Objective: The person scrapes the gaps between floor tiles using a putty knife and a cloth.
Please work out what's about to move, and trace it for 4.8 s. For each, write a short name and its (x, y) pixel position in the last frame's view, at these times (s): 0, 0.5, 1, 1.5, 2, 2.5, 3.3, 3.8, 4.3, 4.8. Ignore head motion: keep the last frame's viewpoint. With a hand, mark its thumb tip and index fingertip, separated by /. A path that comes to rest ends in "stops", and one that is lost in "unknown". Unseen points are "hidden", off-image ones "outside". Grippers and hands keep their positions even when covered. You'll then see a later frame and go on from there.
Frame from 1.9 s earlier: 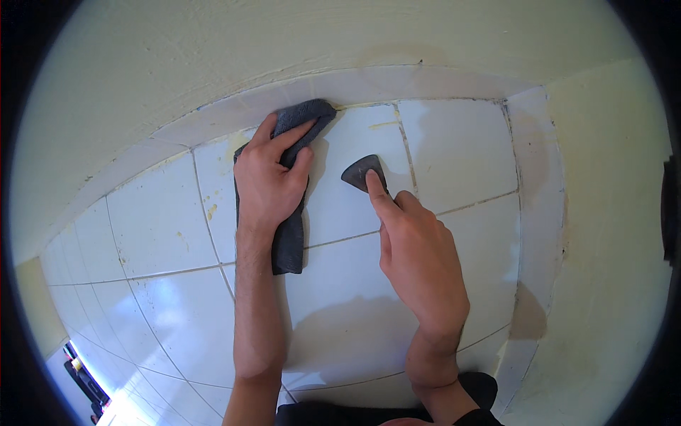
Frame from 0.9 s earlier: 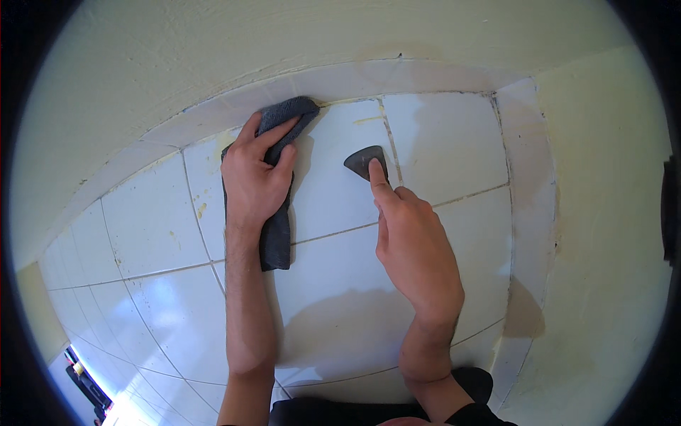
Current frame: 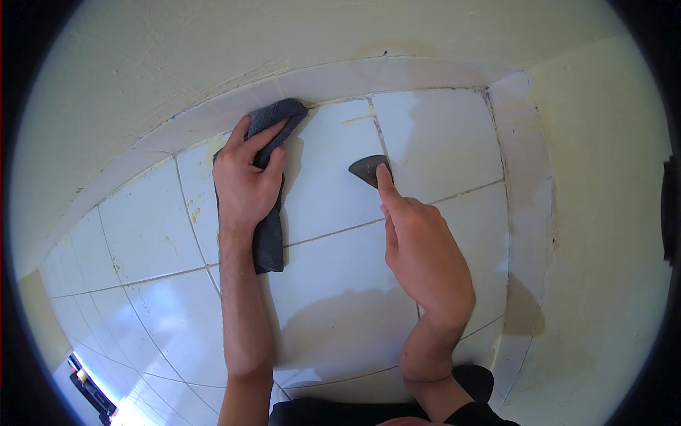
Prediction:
right hand: (392, 220)/(385, 175) (391, 222)/(388, 179) (389, 218)/(387, 176) (389, 222)/(387, 178) (388, 219)/(384, 175) (389, 217)/(385, 175) (390, 228)/(384, 185) (386, 215)/(384, 175) (385, 208)/(381, 169) (383, 204)/(379, 164)

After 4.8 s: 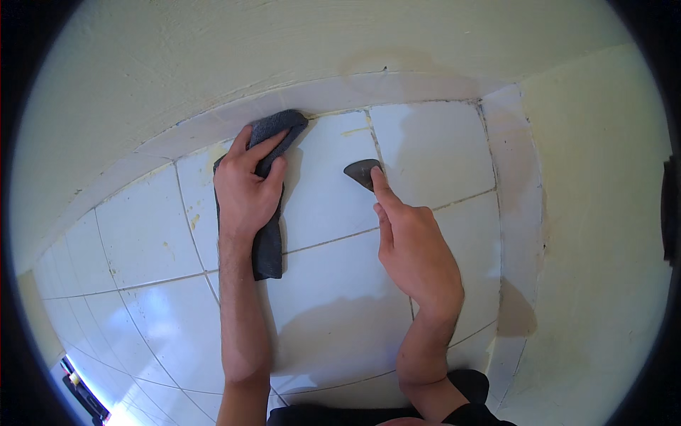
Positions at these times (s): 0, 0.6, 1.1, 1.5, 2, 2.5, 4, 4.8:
dark metal putty knife: (364, 175) (362, 175) (359, 179) (364, 168) (362, 174) (356, 179) (346, 194) (347, 172)
right hand: (381, 213)/(378, 174) (379, 216)/(375, 180) (377, 217)/(374, 178) (379, 211)/(380, 172) (381, 216)/(374, 179) (378, 218)/(366, 181) (366, 236)/(357, 194) (363, 214)/(358, 174)

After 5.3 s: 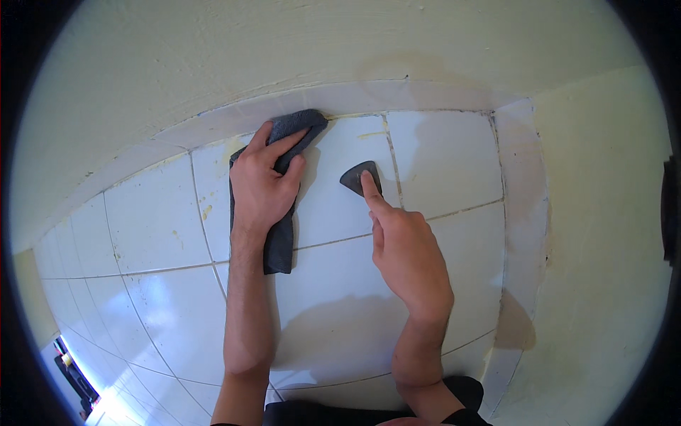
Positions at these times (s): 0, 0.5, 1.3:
dark metal putty knife: (361, 180) (352, 172) (351, 167)
right hand: (376, 225)/(373, 181) (365, 219)/(363, 172) (360, 216)/(362, 165)

